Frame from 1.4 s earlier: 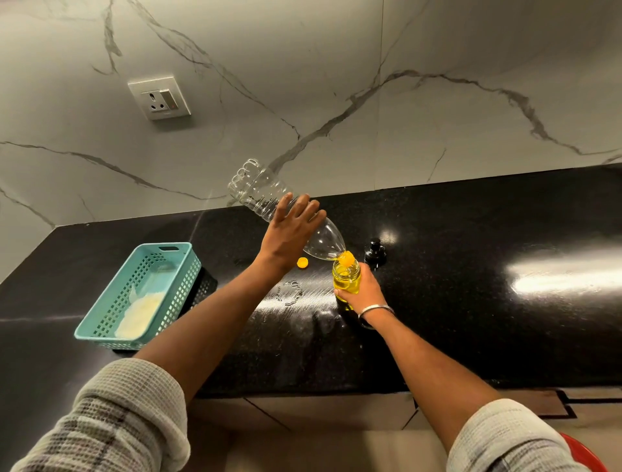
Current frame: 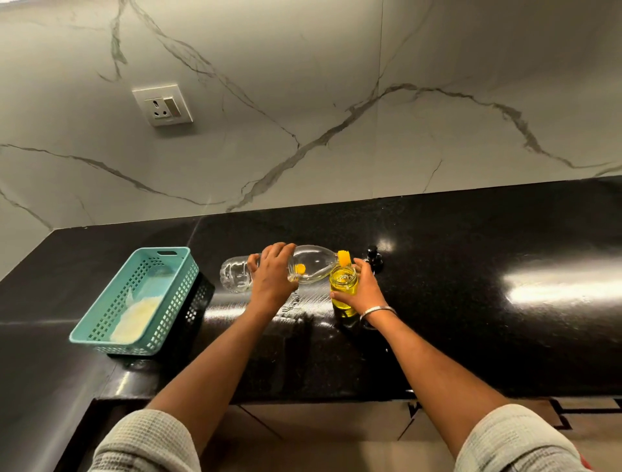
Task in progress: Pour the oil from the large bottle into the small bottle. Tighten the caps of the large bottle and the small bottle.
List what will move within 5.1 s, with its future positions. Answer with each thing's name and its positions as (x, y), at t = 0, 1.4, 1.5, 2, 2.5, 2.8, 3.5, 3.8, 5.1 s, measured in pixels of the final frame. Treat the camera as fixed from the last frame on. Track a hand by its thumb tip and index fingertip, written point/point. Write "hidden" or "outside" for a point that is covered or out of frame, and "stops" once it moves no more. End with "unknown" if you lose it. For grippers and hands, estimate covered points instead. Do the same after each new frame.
small yellow bottle cap: (299, 269) (299, 269) (299, 269) (294, 260) (288, 251) (285, 246) (253, 210) stops
left hand: (297, 279)/(293, 242) (292, 263)/(268, 248) stops
right hand: (329, 298)/(353, 263) (315, 247)/(311, 248) (308, 252)/(304, 252) (285, 269)/(289, 271) (294, 273)/(293, 272) (284, 251)/(282, 245) (254, 216)/(254, 204) (256, 218)/(253, 206) (253, 219)/(253, 209)

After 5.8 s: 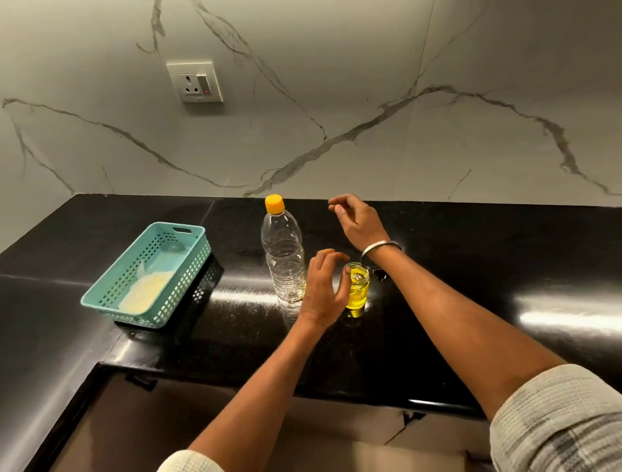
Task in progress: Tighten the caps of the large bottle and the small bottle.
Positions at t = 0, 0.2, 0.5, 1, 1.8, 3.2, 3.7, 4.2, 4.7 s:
black dispenser cap: (384, 262) (384, 262) (384, 262) (377, 263) (357, 264) (355, 272) (358, 273) (353, 272) (353, 273)
left hand: (347, 268)/(347, 261) (370, 262)/(365, 248) (373, 249)/(368, 250) (351, 238)/(358, 256) (350, 289)/(349, 275) (372, 292)/(353, 265) (371, 293)/(353, 269) (372, 292)/(353, 267) (369, 300)/(343, 265)
right hand: (337, 207)/(332, 204) (370, 228)/(365, 221) (385, 269)/(391, 243) (377, 272)/(374, 254) (357, 280)/(347, 255) (366, 282)/(341, 269) (342, 274)/(350, 252) (359, 283)/(344, 262) (352, 288)/(340, 261)

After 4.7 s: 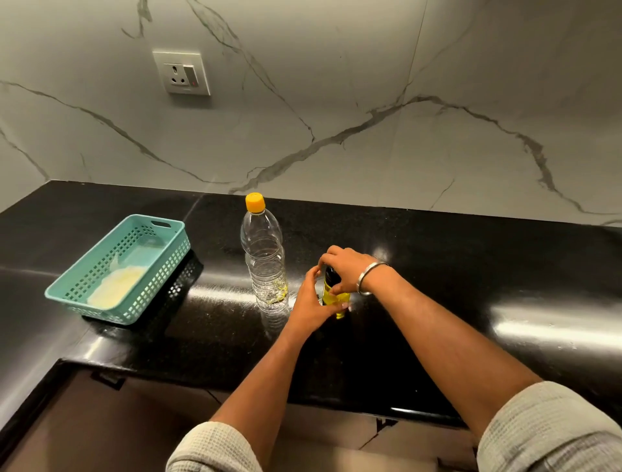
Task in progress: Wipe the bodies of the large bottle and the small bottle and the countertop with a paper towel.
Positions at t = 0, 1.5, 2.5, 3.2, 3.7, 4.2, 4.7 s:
white paper towel: (117, 286) (117, 286) (113, 290) (134, 244) (220, 283) (298, 278) (277, 223)
left hand: (347, 304)/(324, 268) (56, 310)/(54, 298) (51, 284)/(54, 274) (118, 246)/(111, 247) (218, 278)/(212, 271) (263, 264)/(241, 245) (287, 251)/(255, 235)
right hand: (331, 291)/(321, 264) (114, 278)/(109, 267) (127, 275)/(119, 273) (153, 243)/(146, 237) (220, 299)/(221, 283) (311, 267)/(304, 266) (289, 226)/(279, 221)

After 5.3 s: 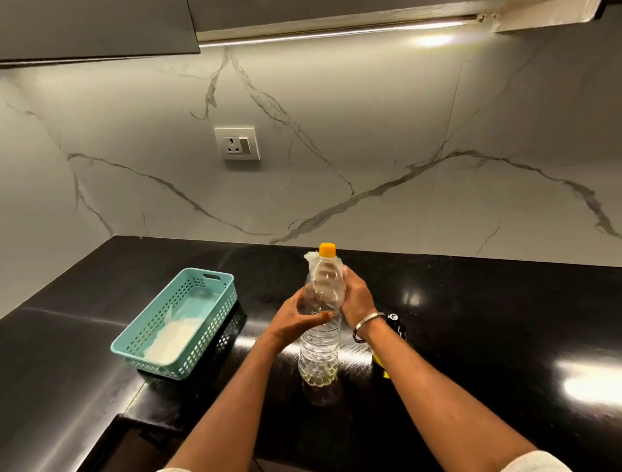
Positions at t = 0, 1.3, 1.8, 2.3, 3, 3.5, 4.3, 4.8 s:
large clear plastic bottle: (322, 316) (320, 291) (326, 285) (322, 270) (284, 255) (276, 244) (284, 252) (284, 250)
small yellow bottle cap: (328, 247) (316, 211) (316, 197) (297, 181) (272, 186) (267, 189) (261, 185) (260, 187)
white paper towel: (321, 275) (322, 276) (309, 299) (305, 310) (307, 267) (307, 272) (300, 300) (310, 300)
left hand: (332, 315)/(325, 290) (333, 284)/(321, 251) (333, 272)/(327, 247) (327, 255)/(319, 229) (302, 249)/(274, 222) (299, 245)/(263, 225) (299, 249)/(272, 221) (300, 249)/(267, 219)
right hand: (339, 267)/(324, 267) (335, 262)/(314, 266) (327, 265)/(306, 280) (313, 275)/(300, 281) (309, 274)/(300, 257) (281, 288)/(298, 262) (327, 289)/(300, 293) (331, 291)/(310, 292)

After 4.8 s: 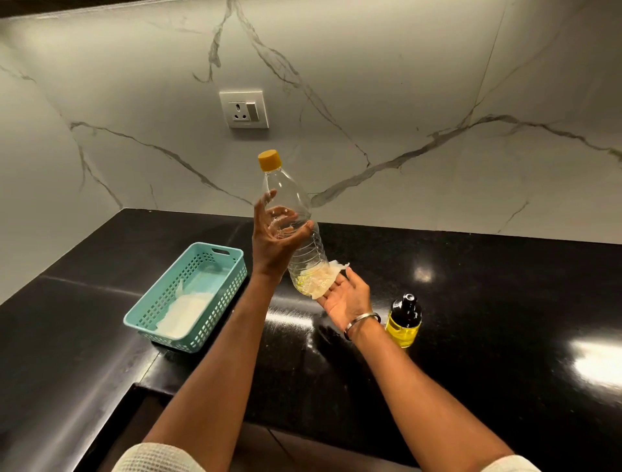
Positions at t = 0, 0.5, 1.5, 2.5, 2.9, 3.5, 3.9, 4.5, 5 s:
large clear plastic bottle: (294, 226) (290, 223) (291, 223) (306, 224) (300, 224) (302, 234) (294, 227) (323, 230) (314, 216)
small yellow bottle cap: (268, 157) (271, 156) (255, 153) (277, 152) (272, 152) (282, 166) (280, 167) (318, 187) (308, 168)
white paper towel: (322, 278) (324, 272) (326, 289) (327, 282) (332, 281) (331, 294) (339, 288) (342, 281) (303, 276)
left hand: (312, 225)/(277, 192) (311, 223)/(272, 191) (309, 221)/(271, 190) (322, 226)/(285, 191) (319, 226)/(283, 191) (323, 234)/(285, 200) (313, 227)/(280, 199) (341, 237)/(312, 213) (328, 220)/(303, 199)
right hand: (344, 269)/(321, 270) (345, 270)/(326, 270) (328, 285)/(321, 277) (346, 270)/(322, 268) (351, 267)/(325, 266) (332, 295)/(327, 285) (342, 295)/(335, 283) (345, 286)/(340, 279) (297, 291)/(303, 274)

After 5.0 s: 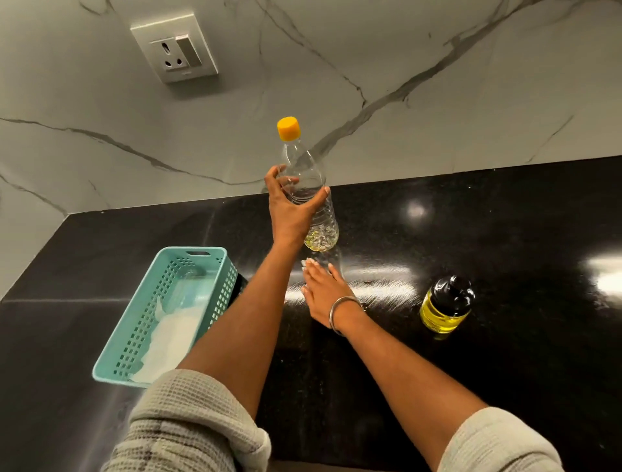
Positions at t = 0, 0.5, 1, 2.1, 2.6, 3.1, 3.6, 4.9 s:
large clear plastic bottle: (308, 190) (301, 191) (295, 206) (323, 217) (324, 221) stops
small yellow bottle cap: (288, 125) (275, 128) (268, 142) (310, 156) stops
white paper towel: (307, 264) (308, 265) (322, 281) hidden (309, 325) (376, 301) (500, 257) (481, 298)
left hand: (327, 192)/(288, 169) (319, 193)/(279, 172) (314, 206)/(273, 186) (344, 222)/(304, 192) (355, 228)/(298, 191) (275, 290)/(270, 289) (466, 335)/(412, 299) (478, 325)/(458, 292)
right hand: (304, 285)/(307, 261) (293, 296)/(307, 265) (298, 313)/(320, 280) (286, 329)/(282, 303) (326, 330)/(312, 325) (344, 317)/(328, 306) (506, 263)/(491, 244) (488, 279)/(460, 278)

